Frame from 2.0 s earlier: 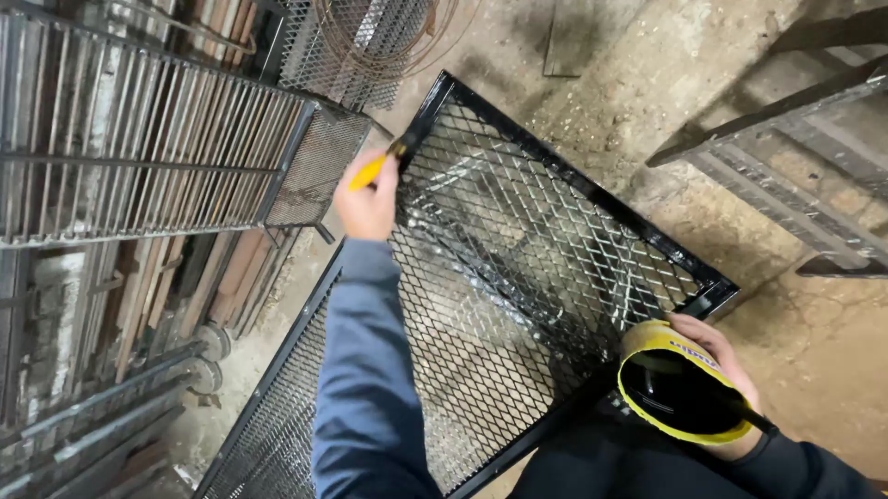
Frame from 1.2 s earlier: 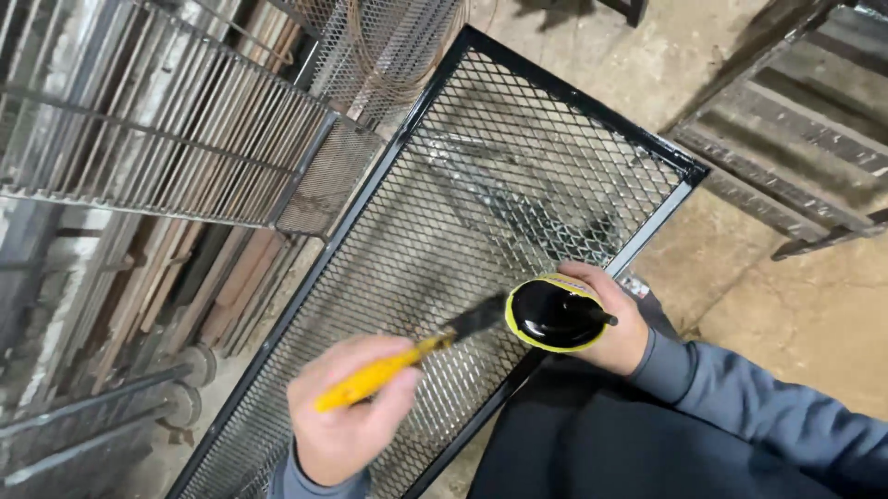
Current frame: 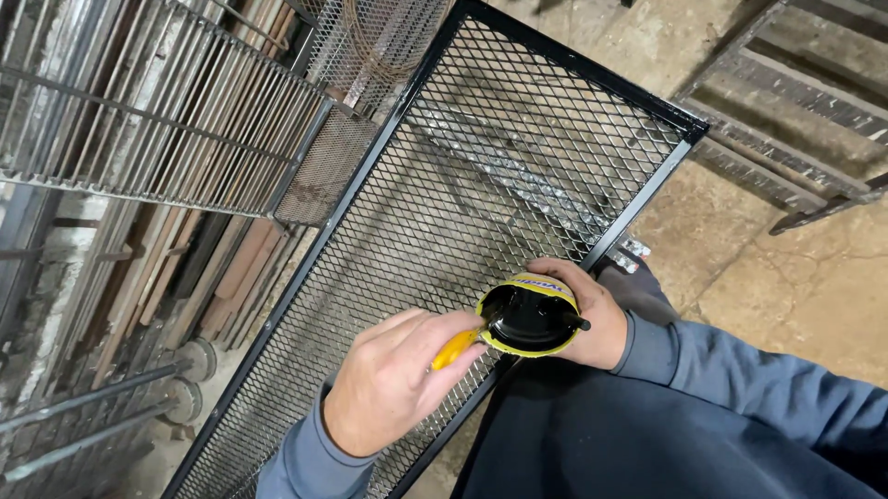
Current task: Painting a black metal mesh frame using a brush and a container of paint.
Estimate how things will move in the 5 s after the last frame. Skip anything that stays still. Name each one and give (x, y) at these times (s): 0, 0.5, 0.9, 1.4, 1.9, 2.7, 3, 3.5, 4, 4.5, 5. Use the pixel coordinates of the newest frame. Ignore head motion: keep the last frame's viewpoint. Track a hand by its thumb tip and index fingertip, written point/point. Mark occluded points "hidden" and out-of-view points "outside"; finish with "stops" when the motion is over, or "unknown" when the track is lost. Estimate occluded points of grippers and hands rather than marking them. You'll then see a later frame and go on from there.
yellow-handled paintbrush: (475, 335) (392, 272) (386, 205) (381, 199) (357, 217) (382, 153) (356, 203) (418, 113) (407, 157) (411, 135) (362, 215)
yellow tub of black paint: (529, 315) (559, 297) (635, 314) (650, 259) (641, 257) (658, 255) (656, 253) (665, 254) (660, 254) (663, 257) (656, 249)
left hand: (481, 355)/(471, 314) (350, 291)/(374, 274) (390, 200)/(386, 191) (385, 194)/(379, 189) (361, 215)/(352, 214) (386, 152)/(382, 146) (360, 198)/(354, 199) (421, 113)/(415, 105) (414, 159)/(409, 149) (420, 133)/(413, 126) (368, 212)/(361, 214)
right hand: (523, 346)/(530, 269) (550, 324)/(544, 265) (621, 328)/(621, 265) (636, 275)/(629, 214) (631, 278)/(622, 214) (649, 269)/(641, 215) (648, 269)/(635, 216) (658, 272)/(646, 215) (653, 265)/(638, 217) (655, 272)/(639, 222) (653, 272)/(633, 215)

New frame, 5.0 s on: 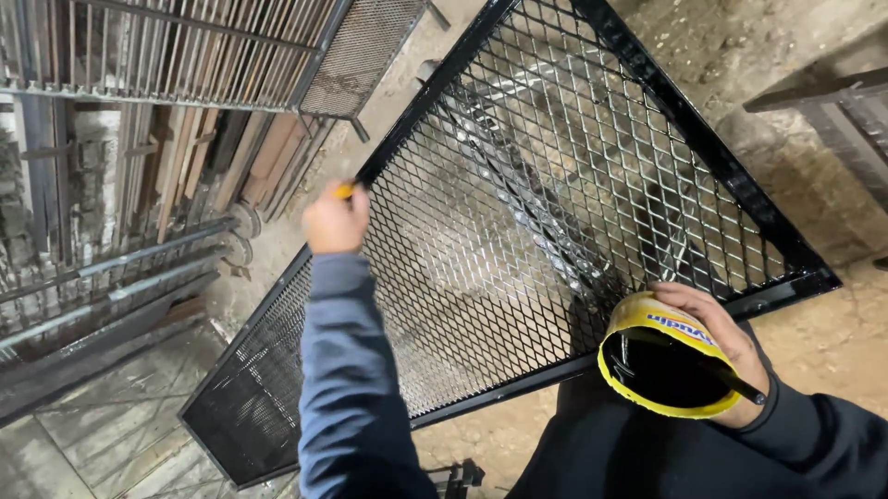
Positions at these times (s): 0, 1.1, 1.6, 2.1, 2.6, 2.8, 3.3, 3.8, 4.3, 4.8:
yellow-handled paintbrush: (352, 187) (317, 433) outside outside (423, 483) (415, 404) (376, 191) (375, 174) (338, 213) (431, 31)
yellow tub of black paint: (667, 358) (610, 393) (567, 421) (565, 433) (565, 417) (574, 400) (634, 422) (650, 410) (649, 405) (666, 423)
left hand: (359, 186)/(352, 184) (315, 450)/(298, 424) outside outside (418, 484)/(413, 473) (367, 408)/(386, 398) (378, 192)/(375, 181) (373, 175)/(368, 166) (334, 206)/(326, 204) (446, 39)/(429, 34)
right hand: (652, 383)/(659, 301) (581, 419)/(607, 342) (566, 461)/(583, 370) (563, 467)/(574, 378) (558, 450)/(574, 366) (563, 430)/(582, 346) (608, 438)/(623, 377) (621, 436)/(646, 359) (625, 417)/(650, 345) (628, 439)/(672, 362)

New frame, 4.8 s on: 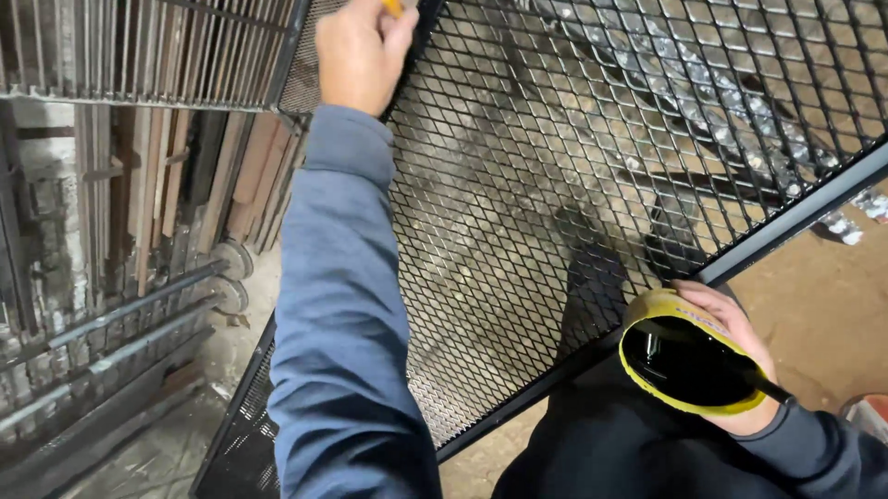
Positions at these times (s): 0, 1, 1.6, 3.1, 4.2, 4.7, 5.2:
yellow-handled paintbrush: (397, 7) (357, 88) (340, 180) (368, 140) (330, 186) (350, 123) (291, 324)
yellow tub of black paint: (690, 355) (689, 350) (671, 349) (666, 353) (679, 345) (712, 358) (620, 323)
left hand: (412, 13)/(395, 10) (366, 86)/(359, 80) (344, 184)/(336, 177) (376, 141)/(366, 125) (337, 191)/(328, 192) (356, 121)/(347, 112) (292, 327)/(282, 309)
right hand: (655, 379)/(685, 293) (661, 376)/(682, 285) (655, 353)/(658, 285) (648, 359)/(649, 288) (678, 318)/(664, 280) (674, 382)/(698, 298) (606, 364)/(615, 275)

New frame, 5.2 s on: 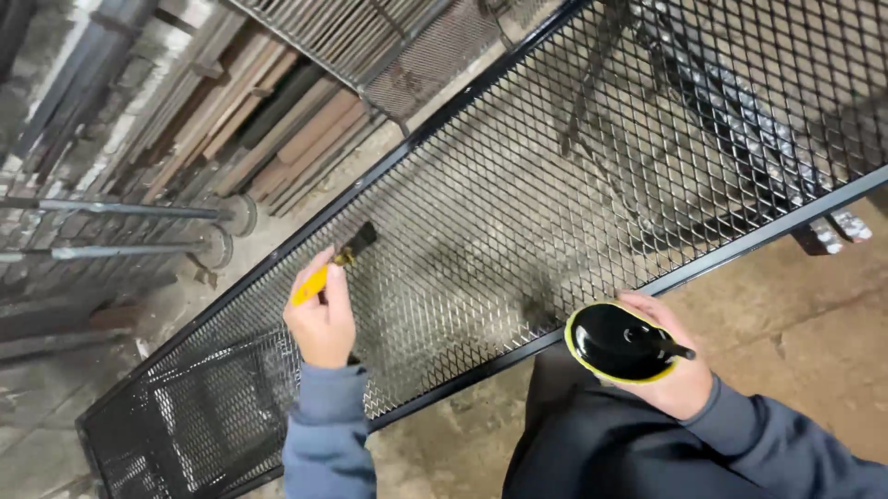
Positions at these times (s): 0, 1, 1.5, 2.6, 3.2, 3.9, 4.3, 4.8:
yellow-handled paintbrush: (333, 268) (469, 402) (472, 393) (390, 235) (417, 190) (449, 143) (449, 140) (381, 207)
yellow tub of black paint: (620, 342) (529, 360) (530, 362) (578, 385) (604, 382) (628, 384) (642, 390) (624, 382)
left hand: (335, 269)/(329, 253) (477, 414)/(469, 385) (479, 403)/(471, 375) (386, 239)/(387, 227) (418, 194)/(415, 182) (452, 153)/(438, 154) (449, 142)/(446, 132) (385, 208)/(377, 209)
right hand: (602, 379)/(622, 300) (529, 391)/(535, 311) (528, 392)/(533, 312) (556, 418)/(570, 337) (575, 403)/(600, 332) (608, 388)/(624, 333) (641, 365)/(637, 334) (603, 386)/(617, 331)

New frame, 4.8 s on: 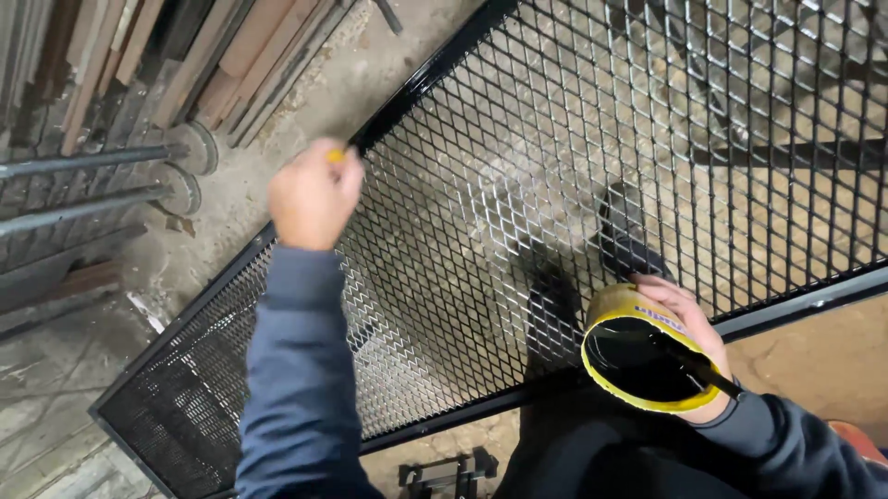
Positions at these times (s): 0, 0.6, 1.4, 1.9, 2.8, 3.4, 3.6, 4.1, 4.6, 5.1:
yellow-handled paintbrush: (346, 152) (328, 172) (384, 93) (420, 127) (419, 87) (414, 66) (340, 157) (400, 74) (386, 35) (300, 281)
yellow tub of black paint: (649, 351) (669, 334) (653, 342) (636, 344) (640, 350) (642, 352) (642, 351) (651, 342) (650, 344) (593, 333)
left hand: (351, 154)/(341, 155) (334, 174)/(330, 167) (387, 99)/(383, 80) (428, 137)/(420, 117) (420, 88)/(407, 70) (445, 62)/(440, 62) (342, 162)/(336, 152) (399, 88)/(384, 84) (388, 37)/(383, 23) (297, 290)/(291, 275)
right hand: (623, 353)/(643, 293) (652, 326)/(663, 275) (617, 356)/(649, 283) (604, 349)/(628, 287) (625, 334)/(633, 290) (625, 346)/(635, 287) (635, 317)/(632, 285) (623, 349)/(639, 283) (651, 320)/(650, 283) (549, 358)/(577, 292)

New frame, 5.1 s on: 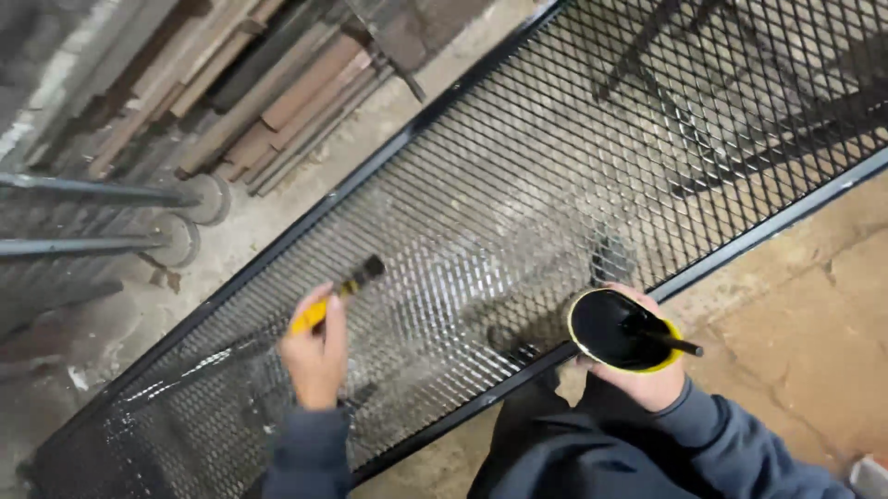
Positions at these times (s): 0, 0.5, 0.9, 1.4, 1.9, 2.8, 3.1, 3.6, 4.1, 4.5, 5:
yellow-handled paintbrush: (336, 295) (369, 450) (519, 486) (527, 462) (528, 447) (369, 229) (368, 177) (373, 173) (401, 125) (430, 80) (323, 182)
yellow tub of black paint: (622, 331) (559, 351) (552, 367) (547, 384) (550, 382) (592, 373) (588, 386) (590, 367) (601, 364) (612, 366) (600, 363)
left hand: (334, 303)/(327, 290) (350, 467)/(334, 444) (518, 494)/(498, 468) (528, 474)/(517, 444) (528, 458)/(520, 429) (368, 231)/(365, 218) (371, 172)/(369, 165) (375, 173)/(372, 165) (403, 136)/(389, 133) (438, 81)/(435, 69) (328, 181)/(321, 178)
right hand: (581, 363)/(604, 294) (546, 394)/(549, 306) (553, 409)/(547, 320) (554, 412)/(547, 333) (555, 407)/(549, 330) (575, 406)/(581, 320) (572, 398)/(582, 334) (567, 374)/(582, 312) (580, 370)/(592, 315) (587, 368)/(602, 319) (580, 376)/(591, 317)

